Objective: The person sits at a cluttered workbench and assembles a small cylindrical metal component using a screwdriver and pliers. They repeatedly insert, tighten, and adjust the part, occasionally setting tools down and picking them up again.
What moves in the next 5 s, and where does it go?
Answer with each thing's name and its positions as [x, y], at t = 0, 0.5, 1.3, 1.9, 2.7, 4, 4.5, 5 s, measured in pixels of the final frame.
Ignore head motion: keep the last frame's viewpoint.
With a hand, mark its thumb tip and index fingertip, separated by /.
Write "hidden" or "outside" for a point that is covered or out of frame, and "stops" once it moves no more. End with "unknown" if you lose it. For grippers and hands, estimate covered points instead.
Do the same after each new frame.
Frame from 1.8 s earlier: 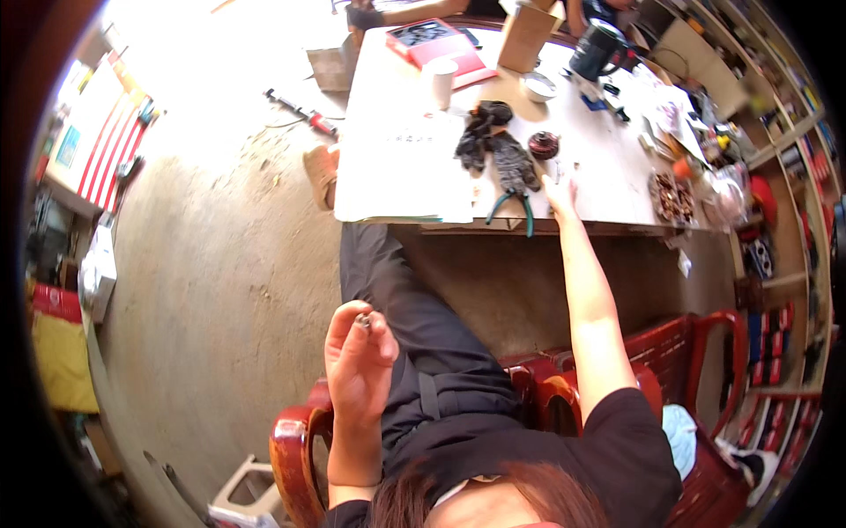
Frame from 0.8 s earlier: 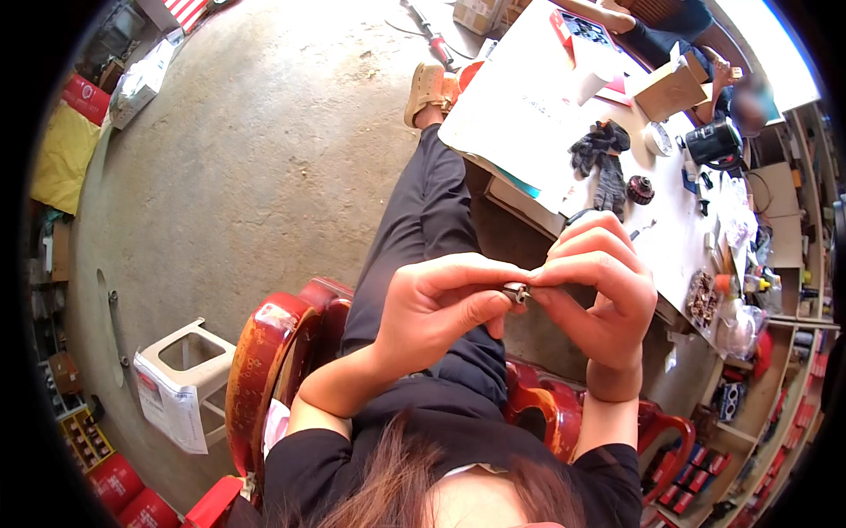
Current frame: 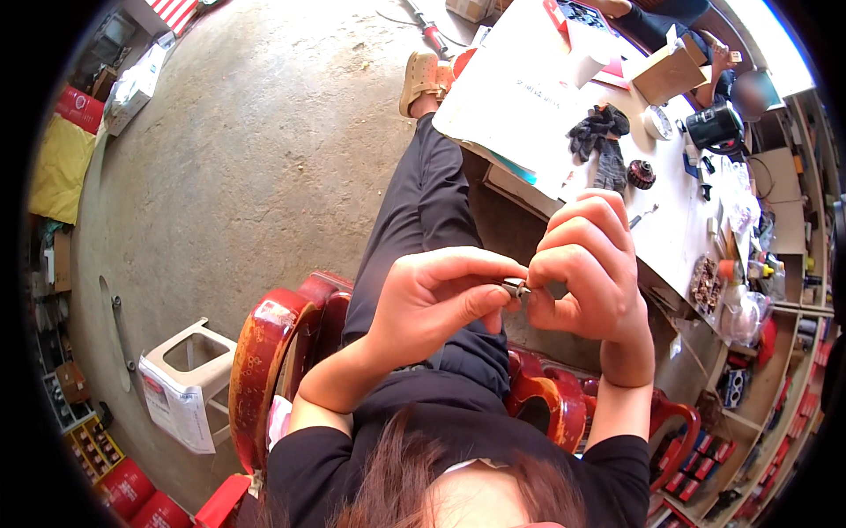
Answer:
small cylindrical metal rotor: [516, 286] [499, 270] [498, 278] [493, 274] [497, 266] [465, 235] stops
teal-handled needle-nose pliers: [595, 201] [595, 201] [595, 201] [595, 201] [595, 201] [586, 205] [589, 228] [610, 234]
gray and black work glove: [609, 166] [609, 166] [609, 166] [609, 166] [609, 166] [609, 166] [609, 189] [623, 190]
left hand: [501, 295]/[518, 269] [491, 285]/[492, 249] [488, 287]/[488, 263] [484, 285]/[477, 262] [484, 280]/[485, 247] [451, 244]/[464, 224] [447, 236]/[461, 223] unknown
right hand: [535, 267]/[545, 268] [499, 338]/[536, 353] [510, 295]/[533, 318] [505, 292]/[527, 312] [510, 275]/[539, 278] [569, 206]/[591, 215] [593, 216]/[589, 229] [619, 237]/[605, 219]

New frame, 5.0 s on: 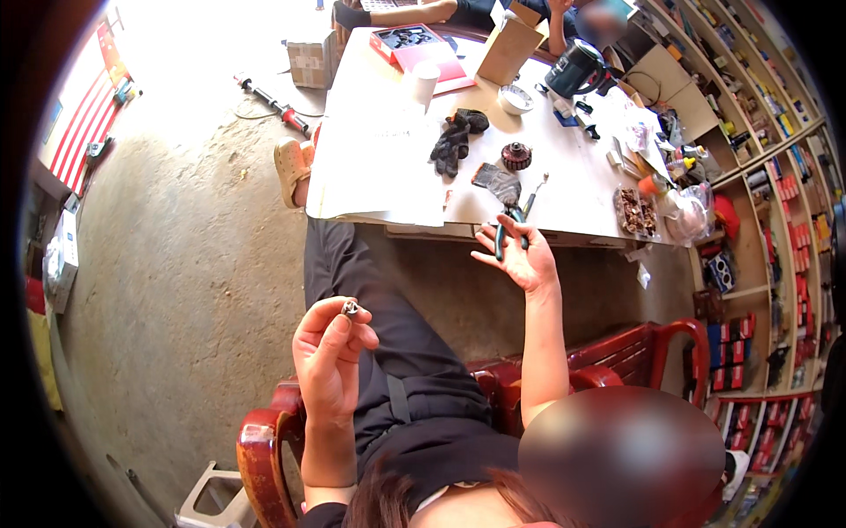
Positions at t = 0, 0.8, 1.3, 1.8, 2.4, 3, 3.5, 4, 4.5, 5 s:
small cylindrical metal rotor: [346, 308] [351, 303] [351, 303] [356, 301] [365, 299] [357, 299] [357, 298] [340, 288] [343, 296] [353, 297]
teal-handled needle-nose pliers: [509, 227] [512, 210] [509, 204] [506, 222] [482, 235] [438, 321] [438, 317] [462, 276] [482, 204] [480, 209]
right hand: [517, 225]/[497, 217] [541, 228]/[518, 209] [528, 231]/[500, 213] [504, 254]/[491, 237] [497, 291]/[474, 278] [499, 347]/[471, 340] [500, 343]/[485, 330] [490, 318]/[473, 312] [470, 226]/[478, 225] [502, 211]/[507, 213]

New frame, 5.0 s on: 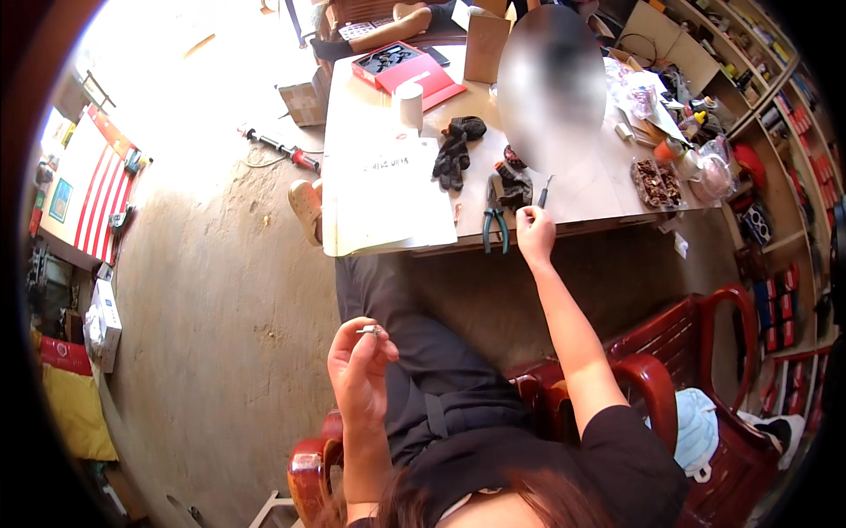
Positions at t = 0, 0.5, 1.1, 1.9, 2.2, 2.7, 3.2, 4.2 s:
small cylindrical metal rotor: [369, 329] [372, 327] [395, 329] [415, 346] [412, 350] [408, 353] [415, 351] [415, 351]
black and yellow screwdriver: [545, 194] [545, 187] [480, 293] [489, 345] [484, 377] [454, 390] [444, 405] [455, 398]
left hand: [368, 333]/[370, 318] [372, 330]/[376, 319] [384, 330]/[396, 313] [402, 351]/[416, 335] [399, 357]/[413, 343] stops
right hand: [519, 211]/[524, 212] [539, 196]/[550, 197] [523, 278]/[523, 266] [468, 309]/[458, 311] [461, 349]/[476, 323] [430, 369]/[455, 348] [420, 370]/[447, 356] [428, 364]/[454, 349]

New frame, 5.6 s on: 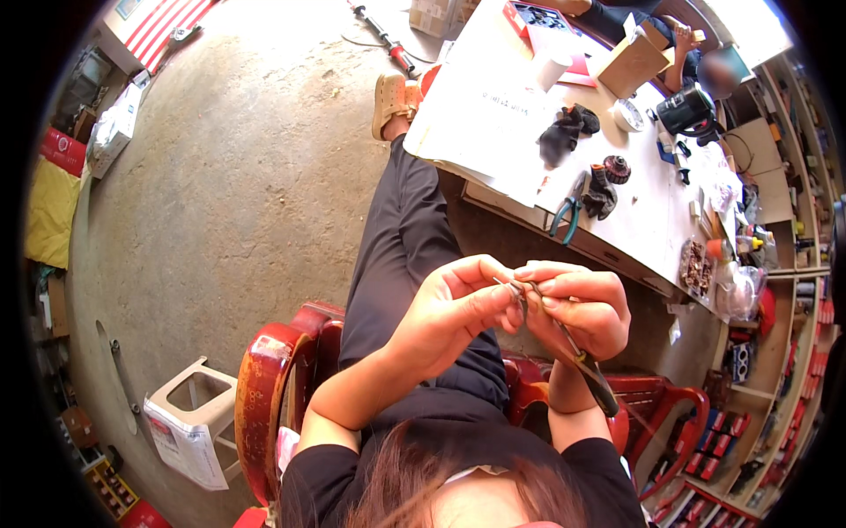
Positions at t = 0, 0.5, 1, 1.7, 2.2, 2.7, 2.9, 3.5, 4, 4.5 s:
small cylindrical metal rotor: [516, 289] [505, 286] [501, 284] [507, 290] [498, 275] [496, 271] [498, 270] [496, 263] [498, 261] [474, 260]
black and yellow screwdriver: [582, 359] [582, 355] [580, 357] [539, 345] [540, 339] [535, 351] [537, 348] [549, 341] [545, 353] [535, 335]
thin copper wire: hidden hidden [598, 351] [628, 373] [609, 356] [638, 320] [649, 305] [660, 292] [669, 282] [501, 267]
left hand: [501, 289]/[512, 285] [506, 299]/[505, 277] [505, 299]/[496, 275] [505, 307]/[502, 281] [491, 283]/[499, 264] [485, 271]/[502, 267] [486, 269]/[505, 265] [483, 259]/[509, 257] [492, 271]/[497, 252] [474, 262]/[479, 249]
right hand: [514, 299]/[553, 304] [517, 311]/[548, 303] [545, 286]/[553, 267] [510, 276]/[523, 273] [520, 269]/[530, 269] [506, 282]/[518, 283] [507, 284]/[519, 283] [518, 271]/[526, 274] [514, 281]/[520, 285] [510, 268]/[520, 259]

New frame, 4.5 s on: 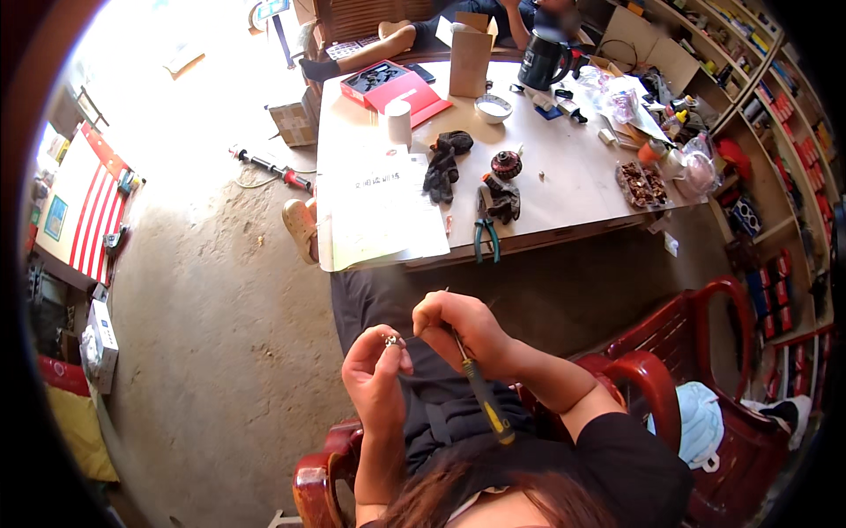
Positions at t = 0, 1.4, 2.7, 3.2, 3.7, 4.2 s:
small cylindrical metal rotor: [394, 342] [399, 303] [386, 327] [375, 327] [358, 319] [377, 319]
thin copper wire: [410, 338] hidden [392, 314] [389, 323] hidden hidden
left hand: [394, 344]/[393, 331] [387, 306]/[401, 299] [390, 335]/[385, 321] [369, 333]/[371, 317] [354, 324]/[353, 309] [373, 324]/[374, 310]
right hand: [420, 333]/[420, 324] [510, 216]/[500, 208] [402, 303]/[401, 303] [405, 319]/[405, 318] [422, 329]/[423, 330] [460, 269]/[453, 269]

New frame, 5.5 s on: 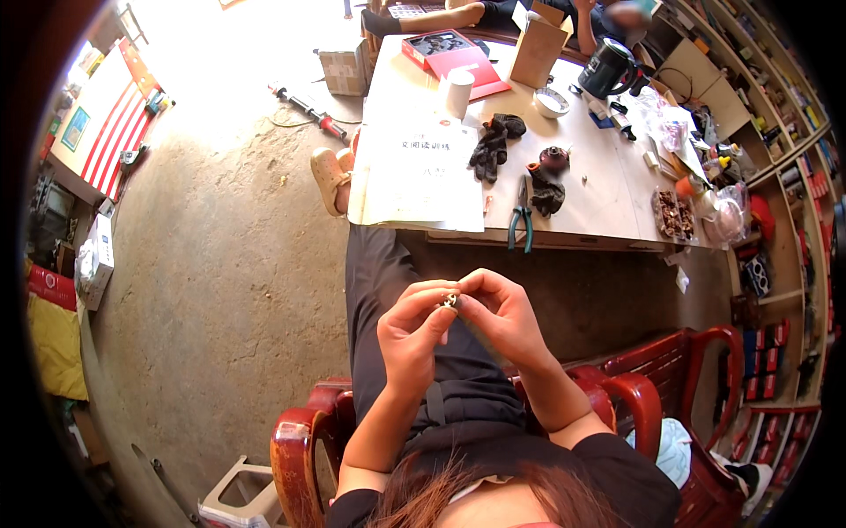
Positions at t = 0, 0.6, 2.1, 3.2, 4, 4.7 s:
small cylindrical metal rotor: [451, 301] [469, 307] [441, 289] [455, 296] [438, 288] [448, 289]
thin copper wire: hidden hidden hidden [573, 354] [459, 294] [461, 297]
left hand: [449, 309]/[452, 292] [467, 321]/[469, 300] [430, 292]/[443, 279] [453, 306]/[451, 288] [428, 291]/[451, 280] [448, 299]/[445, 284]
right hand: [458, 299]/[453, 293] [471, 292]/[469, 292] [457, 297]/[458, 291] [474, 279]/[471, 279] [471, 294]/[469, 294] [476, 301]/[474, 300]

